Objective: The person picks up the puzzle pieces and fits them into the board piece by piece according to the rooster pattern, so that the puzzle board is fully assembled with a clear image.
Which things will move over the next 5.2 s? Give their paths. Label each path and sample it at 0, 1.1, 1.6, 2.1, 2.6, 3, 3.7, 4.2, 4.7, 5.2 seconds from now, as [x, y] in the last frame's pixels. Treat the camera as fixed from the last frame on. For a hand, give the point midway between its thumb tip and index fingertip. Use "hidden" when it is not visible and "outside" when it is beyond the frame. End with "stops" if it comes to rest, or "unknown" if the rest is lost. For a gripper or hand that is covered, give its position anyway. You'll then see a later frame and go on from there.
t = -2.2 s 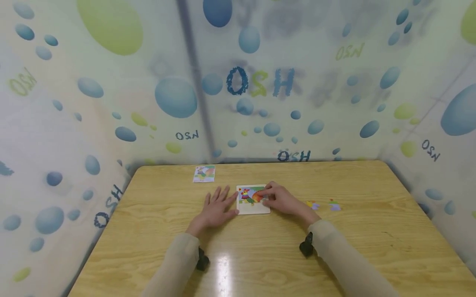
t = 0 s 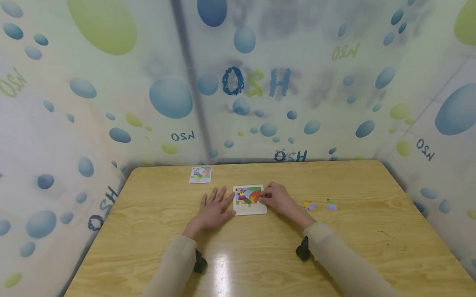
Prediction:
lilac puzzle piece: hidden hidden hidden hidden hidden hidden [284, 208] [285, 207] [283, 206] [261, 203]
right hand: [255, 199] [256, 198] [253, 199] [252, 200] [255, 197] [255, 196] [269, 190] [280, 204] [278, 204] [257, 199]

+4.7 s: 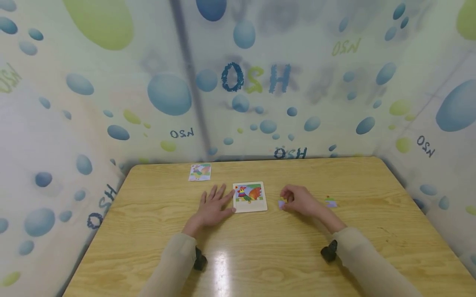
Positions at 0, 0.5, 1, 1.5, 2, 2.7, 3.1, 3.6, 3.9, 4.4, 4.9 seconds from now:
lilac puzzle piece: [283, 204] [261, 201] [243, 203] stops
right hand: [278, 202] [257, 197] [240, 199] [237, 200] [235, 201] [235, 202] [257, 191] [298, 190] [306, 196] [306, 199] [306, 202]

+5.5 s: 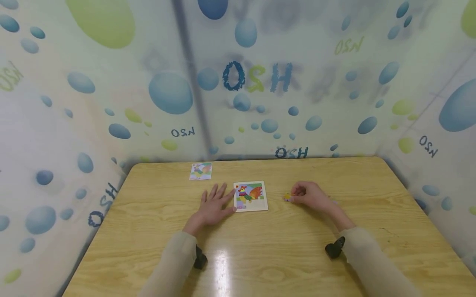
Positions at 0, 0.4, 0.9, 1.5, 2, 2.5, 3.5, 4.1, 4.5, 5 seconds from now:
yellow and lilac puzzle piece: [289, 197] [266, 197] [252, 201] stops
right hand: [287, 197] [267, 197] [253, 200] [250, 203] [248, 203] [247, 203] [261, 195] [326, 196] [327, 198] [327, 200]

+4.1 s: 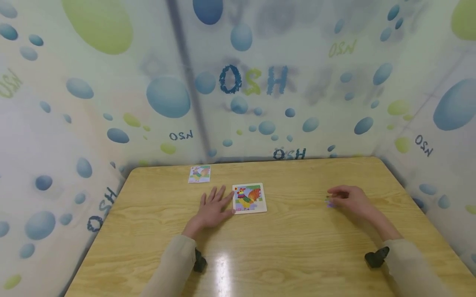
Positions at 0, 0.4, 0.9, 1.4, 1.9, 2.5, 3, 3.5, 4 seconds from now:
green and lilac puzzle piece: [331, 202] [331, 203] [330, 203] [328, 201] [302, 198] [265, 200] [258, 204] stops
right hand: [324, 196] [325, 199] [325, 201] [323, 200] [298, 194] [262, 198] [255, 202] stops

